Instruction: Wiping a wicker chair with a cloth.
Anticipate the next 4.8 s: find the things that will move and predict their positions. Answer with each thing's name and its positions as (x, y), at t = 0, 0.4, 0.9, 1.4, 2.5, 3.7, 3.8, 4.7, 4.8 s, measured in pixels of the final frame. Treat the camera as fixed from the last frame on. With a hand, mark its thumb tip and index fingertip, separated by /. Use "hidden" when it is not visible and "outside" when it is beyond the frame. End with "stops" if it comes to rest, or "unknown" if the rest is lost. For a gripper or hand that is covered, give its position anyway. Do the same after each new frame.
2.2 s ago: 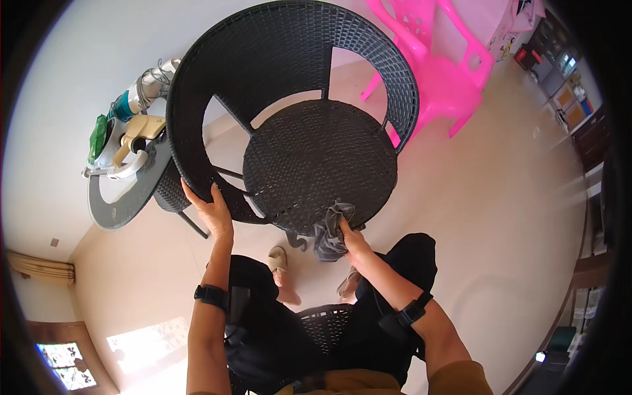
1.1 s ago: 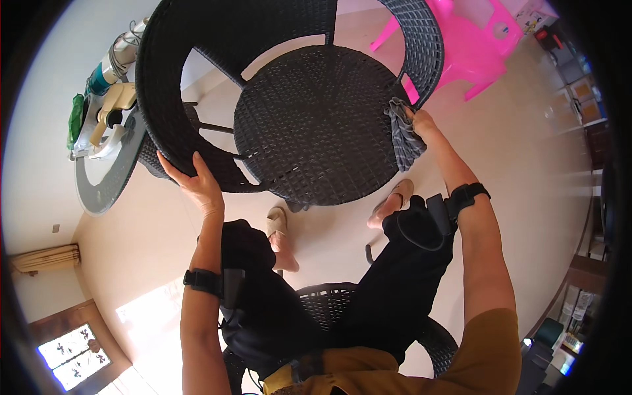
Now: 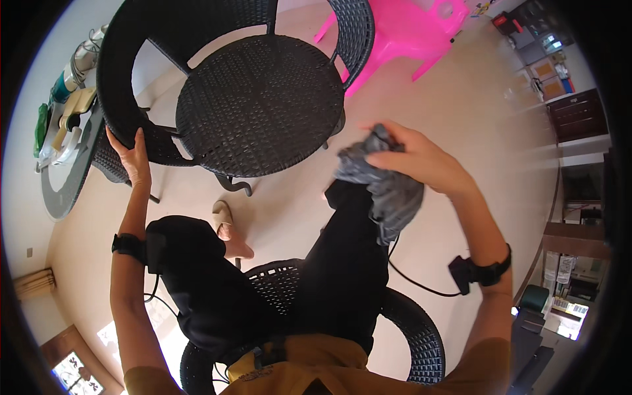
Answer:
black wicker armchair: (249, 79) (255, 85) (249, 96) (249, 96) (258, 63) (269, 94) (270, 95) (278, 94) (266, 92)
gray striped cloth: (385, 183) (331, 138) (301, 124) (306, 132) (306, 146) (301, 224) (302, 223) (326, 154) (312, 164)
black open-weave wicker chair: (278, 288) (278, 288) (282, 286) (309, 311) (318, 294) stops
left hand: (140, 126)/(110, 125) (181, 151)/(154, 154) (317, 265)/(313, 270) (360, 288)/(346, 296) (254, 150)/(245, 143) (211, 171)/(207, 163) (212, 169)/(208, 161) (219, 162)/(212, 165) (206, 153)/(211, 162)
right hand: (378, 155)/(367, 130) (322, 87)/(323, 87) (318, 96)/(324, 88) (315, 120)/(320, 102) (325, 128)/(336, 114) (306, 185)/(304, 192) (307, 185)/(304, 193) (324, 198)/(317, 169) (310, 209)/(297, 189)

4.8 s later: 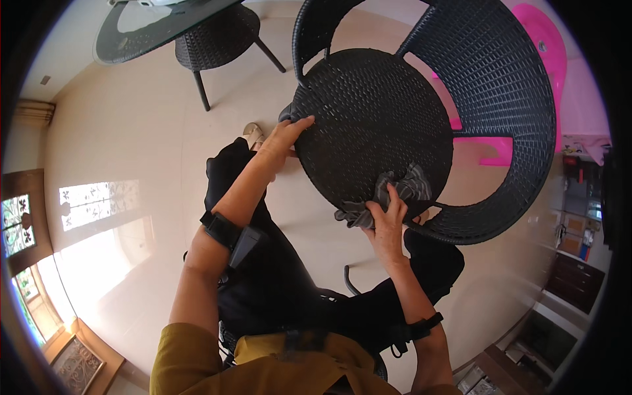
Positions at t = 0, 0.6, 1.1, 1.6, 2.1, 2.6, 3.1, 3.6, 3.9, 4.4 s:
black wicker armchair: (403, 114) (405, 114) (406, 119) (406, 117) (406, 114) (416, 120) (407, 113) (410, 109) (418, 115) (414, 114)
gray striped cloth: (389, 195) (318, 94) (385, 191) (355, 137) (331, 99) (427, 164) (361, 80) (394, 75) (429, 126) (367, 163)
left hand: (313, 119)/(301, 124) (261, 93)/(264, 104) (290, 100)/(284, 104) (297, 106)/(288, 99) (295, 106)/(287, 99) (323, 113)/(310, 89) (333, 130)/(319, 101) (330, 127)/(318, 98) (334, 125)/(322, 95) (327, 118)/(317, 93)
right hand: (360, 226)/(366, 206) (312, 95)/(316, 69) (385, 218)/(372, 195) (349, 150)/(347, 127) (328, 112)/(329, 92) (422, 177)/(435, 163) (327, 98)/(343, 66) (389, 85)/(399, 69) (423, 134)/(436, 117) (341, 176)/(366, 149)

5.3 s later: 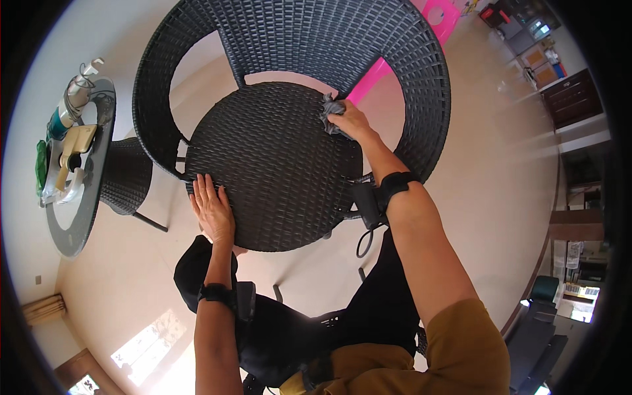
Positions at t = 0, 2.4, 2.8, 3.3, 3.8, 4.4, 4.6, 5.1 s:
black wicker armchair: (284, 126) (282, 140) (280, 140) (282, 137) (280, 144) (292, 159) (278, 167) (284, 154)
gray striped cloth: (333, 115) (329, 186) (333, 124) (299, 227) (316, 230) (310, 242) (308, 245) (304, 253)
left hand: (221, 185)/(207, 173) (221, 182)/(207, 171) (220, 184)/(205, 171) (216, 180)/(202, 168) (225, 183)/(206, 173) (237, 185)/(216, 173) (231, 191)/(210, 178) (232, 185)/(212, 173)
right hand: (328, 117)/(341, 103) (330, 201)/(327, 177) (338, 132)/(352, 113) (296, 257)/(296, 232) (312, 237)/(330, 213) (314, 233)/(322, 226) (307, 228)/(310, 226) (317, 235)/(313, 233)

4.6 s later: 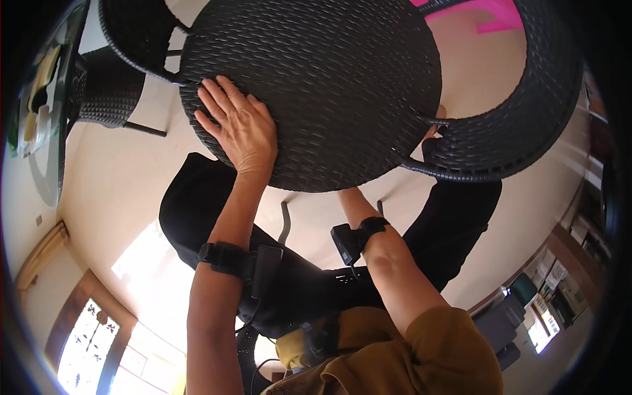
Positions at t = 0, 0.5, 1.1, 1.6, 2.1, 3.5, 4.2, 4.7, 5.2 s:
black wicker armchair: (321, 71) (332, 55) (349, 34) (339, 20) (340, 21) (348, 12) (341, 13) (339, 10) (335, 11)
gray striped cloth: (336, 173) (328, 179) (389, 167) (533, 141) (545, 111) (419, 124) (534, 25) (484, 116) (472, 119)
right hand: (334, 146)/(337, 142) (348, 162)/(343, 157) (393, 152)/(398, 144) (528, 133)/(550, 127) (523, 121)/(558, 107) (400, 125)/(402, 115) unknown

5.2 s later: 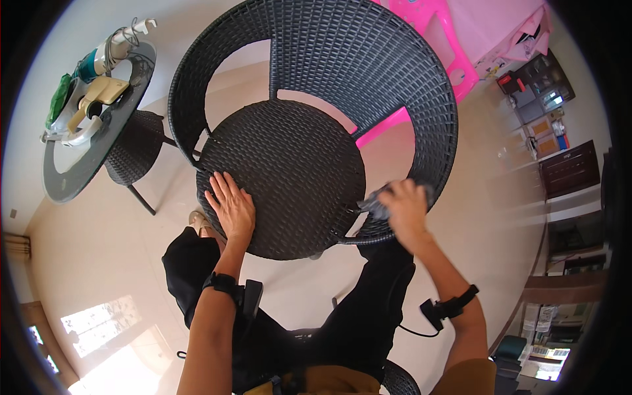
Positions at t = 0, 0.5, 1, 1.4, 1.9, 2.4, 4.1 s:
gray striped cloth: (387, 200) (389, 90) (391, 106) (420, 136) (311, 66) (270, 98) (290, 106)
right hand: (389, 201)/(383, 196) (392, 80)/(385, 71) (403, 103)/(394, 92) (432, 138)/(425, 116) (319, 66)/(311, 46) (273, 91)/(268, 90) (285, 113)/(303, 101)

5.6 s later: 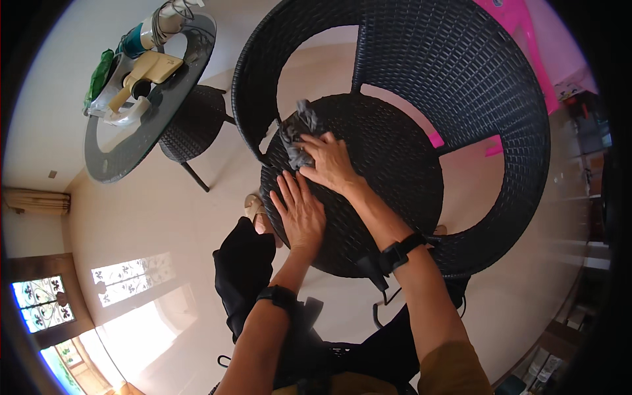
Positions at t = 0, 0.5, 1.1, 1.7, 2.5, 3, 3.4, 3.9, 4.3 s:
gray striped cloth: (301, 130) (420, 182) (290, 139) (430, 178) (299, 148) (290, 166) (368, 252) (283, 172) (288, 181)
left hand: (313, 198)/(296, 173) (316, 193)/(298, 170) (312, 196)/(294, 173) (315, 190)/(298, 167) (282, 189)/(286, 196) (274, 183)/(282, 197) (263, 182)/(286, 182) (266, 184)/(292, 180) (258, 182)/(280, 182)
right hand: (303, 164)/(302, 140) (412, 197)/(430, 180) (289, 161)/(290, 140) (409, 195)/(422, 180) (297, 180)/(294, 154) (292, 199)/(288, 172) (368, 283)/(361, 258) (281, 204)/(276, 179) (289, 214)/(285, 188)

